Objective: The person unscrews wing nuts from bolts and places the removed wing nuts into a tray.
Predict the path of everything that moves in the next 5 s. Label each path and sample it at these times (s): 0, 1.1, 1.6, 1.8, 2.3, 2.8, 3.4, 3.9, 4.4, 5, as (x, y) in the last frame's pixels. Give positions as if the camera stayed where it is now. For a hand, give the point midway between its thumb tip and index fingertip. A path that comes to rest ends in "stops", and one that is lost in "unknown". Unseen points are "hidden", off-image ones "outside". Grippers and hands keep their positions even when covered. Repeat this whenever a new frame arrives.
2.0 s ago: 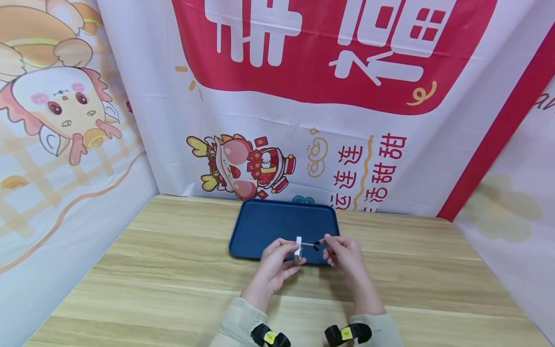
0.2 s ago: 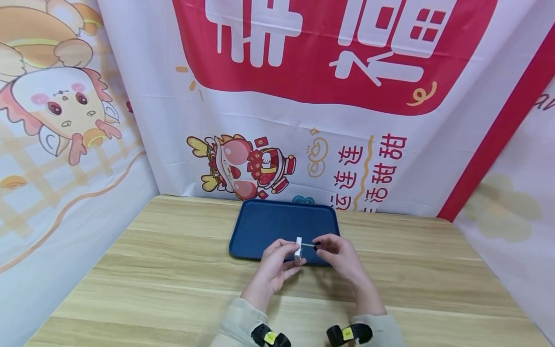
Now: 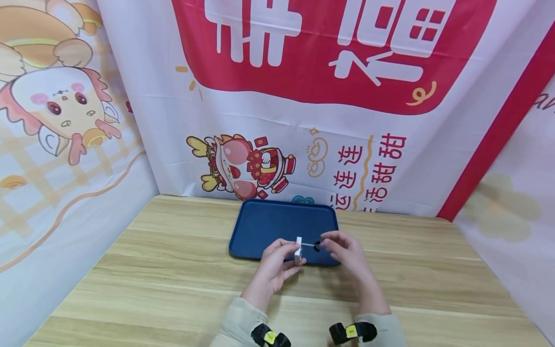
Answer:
right hand: (319, 236) (313, 244) (313, 244) (313, 244) (313, 246) (321, 239) (314, 242) stops

